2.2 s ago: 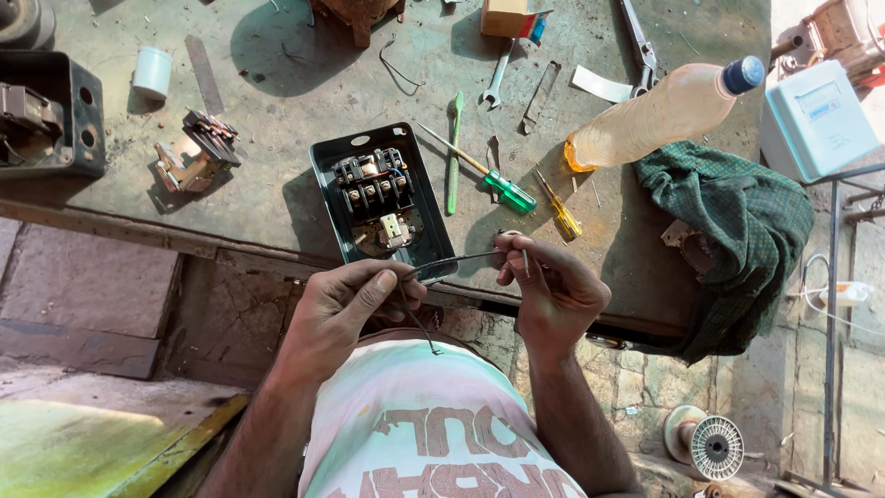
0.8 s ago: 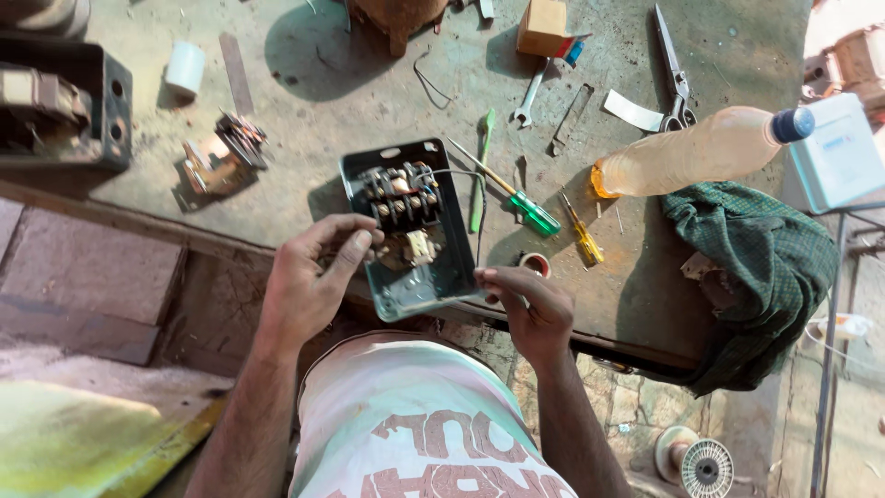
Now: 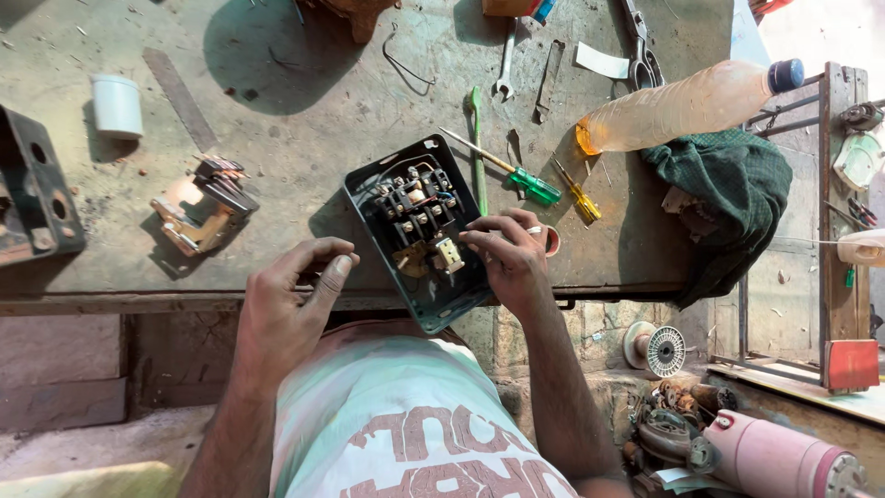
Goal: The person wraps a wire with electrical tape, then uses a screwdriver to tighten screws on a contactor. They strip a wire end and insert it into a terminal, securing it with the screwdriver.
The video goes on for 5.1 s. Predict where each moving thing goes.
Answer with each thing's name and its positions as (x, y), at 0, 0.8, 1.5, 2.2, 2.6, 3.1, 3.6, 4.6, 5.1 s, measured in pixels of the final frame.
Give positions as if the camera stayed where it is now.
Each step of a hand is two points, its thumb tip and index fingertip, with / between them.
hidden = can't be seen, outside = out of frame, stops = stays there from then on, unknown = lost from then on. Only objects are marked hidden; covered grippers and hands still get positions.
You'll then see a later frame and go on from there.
yellow screwdriver: (579, 195) (578, 193) (526, 245) (495, 241) (490, 253) (487, 259) (489, 255) (539, 207) (552, 217)
left hand: (346, 261)/(348, 248) (423, 280)/(413, 266) (478, 288)/(468, 251) (470, 278)/(468, 244) (468, 272)/(463, 243) (475, 268)/(467, 240) (466, 258)/(457, 247) stops
right hand: (477, 246)/(465, 238) (575, 212)/(591, 190) (531, 245)/(530, 229) (492, 249)/(495, 221) (488, 254)/(471, 237) (497, 250)/(475, 242) (497, 240)/(488, 234) (569, 195)/(570, 186) (552, 198)/(553, 186)

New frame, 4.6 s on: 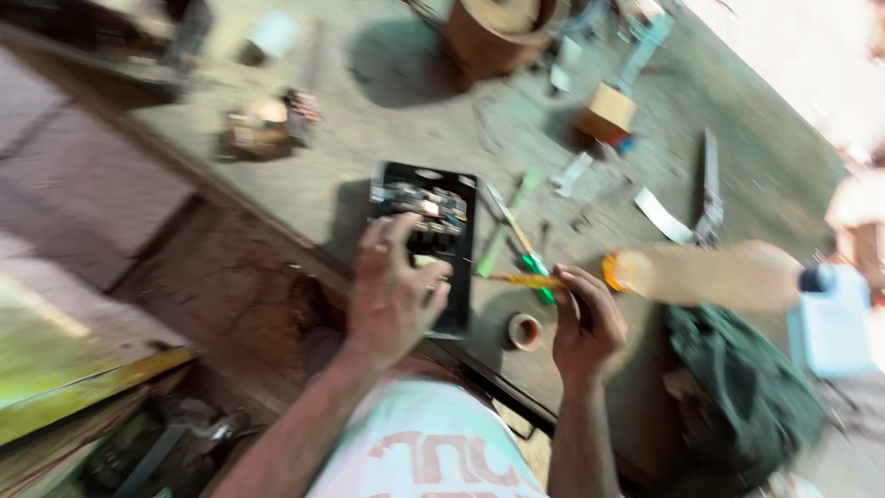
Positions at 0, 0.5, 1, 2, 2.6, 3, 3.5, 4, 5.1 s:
yellow screwdriver: (528, 279) (540, 303) (545, 282) stops
long thin dark wire: hidden hidden hidden (487, 208) (488, 203) (489, 207) (472, 220) (472, 222) hidden
left hand: (444, 287)/(443, 271) (442, 284)/(440, 268) (437, 288)/(439, 265) (474, 289)/(482, 271) (475, 312)/(485, 288) (473, 316)/(483, 287) (461, 302)/(472, 284) (464, 293)/(477, 271) (430, 295)/(442, 263)
right hand: (562, 287)/(567, 278) (550, 290)/(554, 277) (467, 269)/(471, 246) (511, 288)/(499, 283) (506, 299)/(501, 300) (503, 297)/(495, 299) (478, 312)/(484, 296) (478, 291)/(484, 280) (454, 290)/(455, 276)

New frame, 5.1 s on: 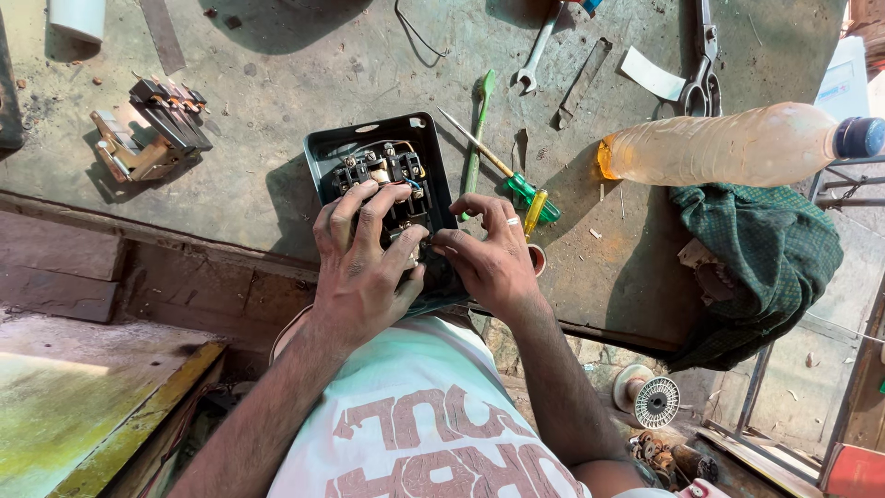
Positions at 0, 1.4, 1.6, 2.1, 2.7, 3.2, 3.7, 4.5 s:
yellow screwdriver: (534, 213) (534, 213) (534, 213) (534, 213) (556, 233) (471, 253) (458, 246) (434, 255)
left hand: (417, 268)/(418, 235) (418, 275)/(464, 215) (415, 262)/(477, 227) (389, 266)/(466, 243) (401, 263)/(487, 188) (398, 261)/(483, 178) (393, 264)/(480, 180) (389, 269)/(477, 184)
right hand: (441, 251)/(437, 239) (445, 273)/(437, 247) (449, 283)/(431, 253) (453, 274)/(459, 258) (528, 237)/(583, 202) (455, 256)/(499, 247) (433, 246)/(473, 223) (438, 255)/(437, 234)

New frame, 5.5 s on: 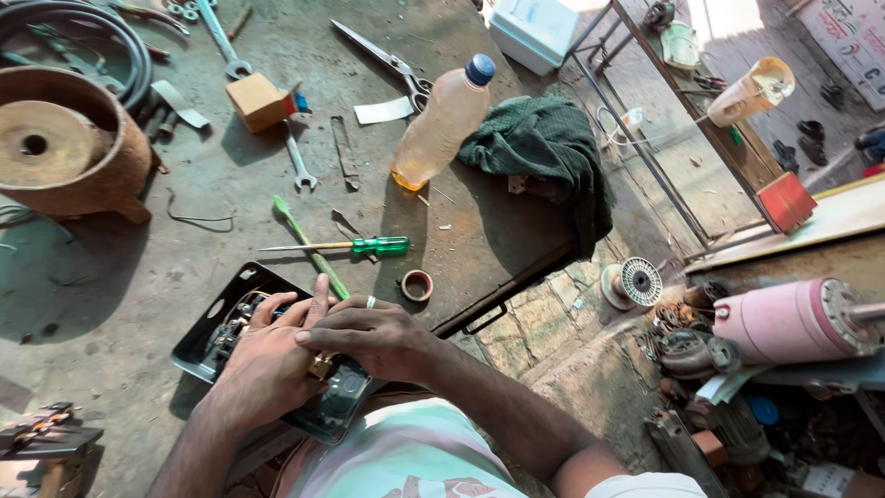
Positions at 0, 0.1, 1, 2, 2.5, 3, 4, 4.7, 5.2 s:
left hand: (327, 388)/(334, 283) (326, 391)/(330, 278) (341, 362)/(321, 342) (335, 351)/(321, 343) (333, 353)/(322, 354) (325, 349)/(322, 354) (325, 335)/(322, 347) (324, 334)/(315, 338) (325, 339)/(325, 352)
right hand: (334, 349)/(304, 340) (330, 351)/(310, 332) (356, 351)/(341, 340) (358, 331)/(331, 338) (350, 324)/(320, 335) (362, 328)/(319, 347) (352, 323)/(334, 330) (358, 316)/(335, 308) (345, 328)/(343, 314)

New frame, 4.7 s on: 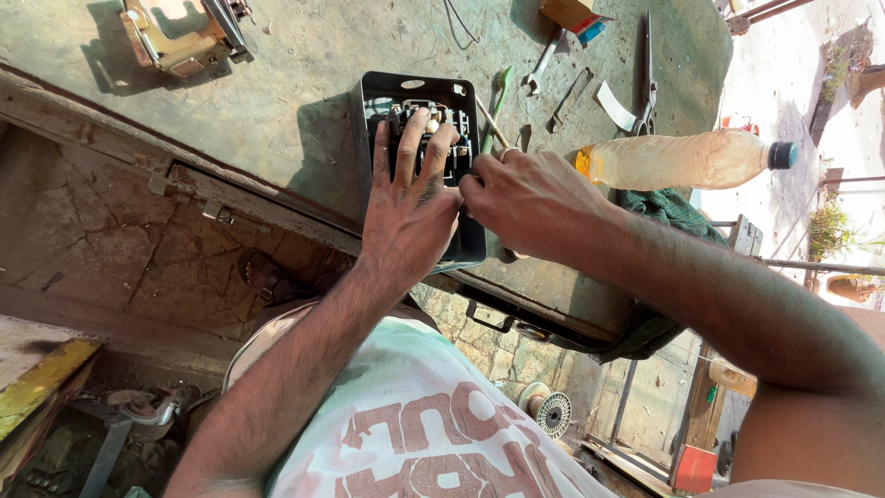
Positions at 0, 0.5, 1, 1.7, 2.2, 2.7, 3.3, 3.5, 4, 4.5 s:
left hand: (462, 194)/(450, 189) (451, 198)/(437, 208) (452, 200)/(438, 211) (452, 197)/(438, 207) (458, 204)/(440, 212) (454, 202)/(439, 204) (445, 207)/(438, 204) (464, 209)/(440, 213) (449, 203)/(439, 210) (454, 198)/(443, 197)
right hand: (494, 211)/(488, 186) (481, 207)/(496, 197) (486, 209)/(491, 195) (492, 208)/(485, 194) (502, 217)/(505, 201) (495, 212)/(487, 197) (486, 209)/(489, 201) (486, 214)/(498, 201) (491, 213)/(493, 201) (488, 215)/(492, 205)

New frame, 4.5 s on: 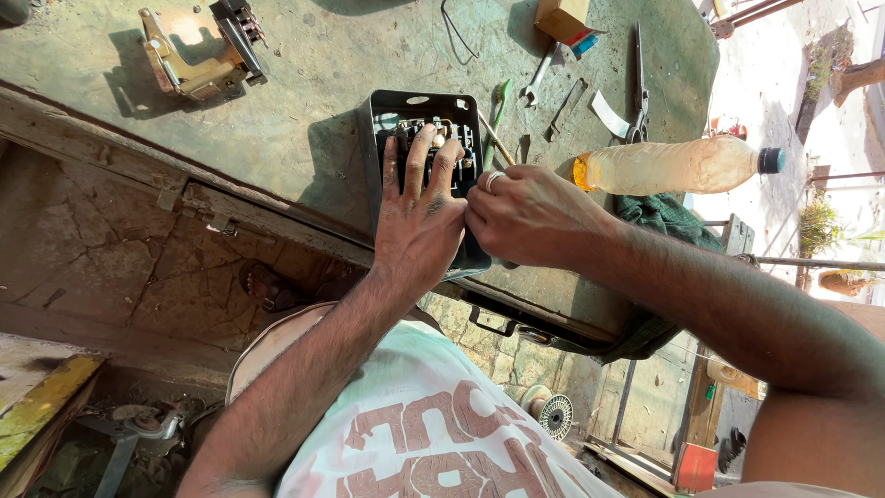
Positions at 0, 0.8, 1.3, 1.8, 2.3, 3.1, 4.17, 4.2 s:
yellow screwdriver: hidden (524, 208) (507, 217) stops
short bent dark wire: (455, 33) (455, 33) (455, 33) (458, 34) (440, 224) hidden (451, 218) (452, 217)
left hand: (459, 208)/(448, 207) (367, 240)/(364, 203) (351, 256)/(340, 225) (346, 302)/(328, 280) (442, 223)/(420, 177) (269, 258)/(291, 257) (474, 255)/(471, 238) (479, 256)/(476, 241)
right hand: (493, 224)/(497, 214) (518, 214)/(532, 203) (512, 185)/(522, 184) (475, 56)/(480, 42) (487, 222)/(476, 219) (323, 350)/(327, 314) (527, 148)/(542, 134) (519, 153)/(538, 137)

